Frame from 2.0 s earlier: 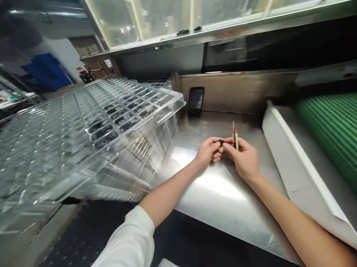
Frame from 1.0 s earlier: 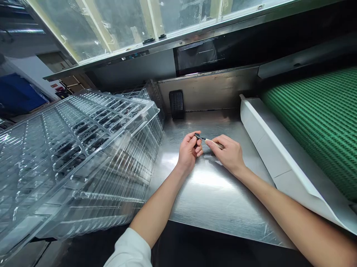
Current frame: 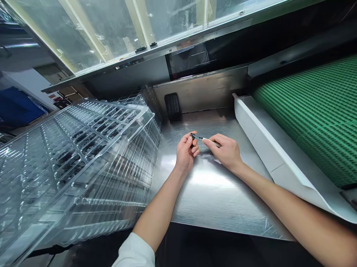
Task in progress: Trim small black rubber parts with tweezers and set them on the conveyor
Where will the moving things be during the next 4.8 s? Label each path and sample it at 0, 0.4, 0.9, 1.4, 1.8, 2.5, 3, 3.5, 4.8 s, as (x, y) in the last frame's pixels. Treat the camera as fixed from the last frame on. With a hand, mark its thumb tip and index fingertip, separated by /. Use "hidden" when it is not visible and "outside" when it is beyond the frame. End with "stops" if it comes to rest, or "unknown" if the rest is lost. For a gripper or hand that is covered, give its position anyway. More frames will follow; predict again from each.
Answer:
cream-handled trimming tool: (208, 141) (209, 137) (210, 139) (205, 145) (203, 146) (209, 137) (211, 136) (210, 137) (204, 143)
small black rubber part: (194, 136) (195, 137) (203, 143) (195, 145) (195, 144) (200, 147) (200, 145) (200, 143) (192, 138)
left hand: (195, 135)/(195, 133) (198, 136)/(198, 134) (206, 141)/(205, 141) (193, 142)/(193, 140) (195, 141)/(193, 141) (203, 138)/(200, 145) (202, 138)/(204, 140) (202, 139)/(203, 140) (191, 135)/(193, 134)
right hand: (204, 139)/(208, 146) (206, 137)/(208, 143) (208, 140)/(210, 147) (201, 145)/(200, 145) (199, 148)/(198, 148) (201, 142)/(203, 145) (203, 141)/(204, 141) (202, 142)/(204, 140) (202, 141)/(204, 148)

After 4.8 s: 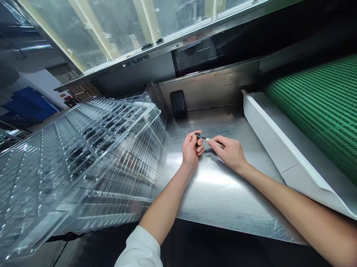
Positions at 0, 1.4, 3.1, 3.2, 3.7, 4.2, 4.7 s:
cream-handled trimming tool: (211, 141) (213, 138) hidden (218, 134) (215, 137) stops
small black rubber part: (198, 136) (198, 137) hidden hidden (71, 131) (67, 133) hidden

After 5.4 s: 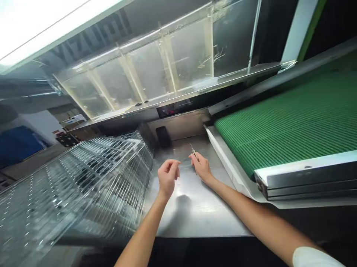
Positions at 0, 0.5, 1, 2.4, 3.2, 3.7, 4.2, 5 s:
left hand: (178, 160)/(179, 167) (192, 159)/(192, 162) (189, 157)/(187, 169) (187, 156)/(190, 166) stops

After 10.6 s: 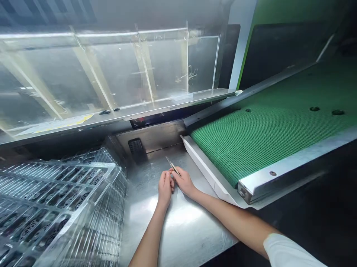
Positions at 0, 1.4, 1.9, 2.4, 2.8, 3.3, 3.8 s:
cream-handled trimming tool: (175, 168) hidden hidden (214, 114) (166, 173) (218, 122) (339, 103)
left hand: (168, 171)/(171, 175) (176, 176)/(178, 180) (175, 177)/(178, 181) (173, 173)/(176, 177) (157, 168)/(169, 173) (162, 169)/(162, 181) (170, 174)/(170, 182)

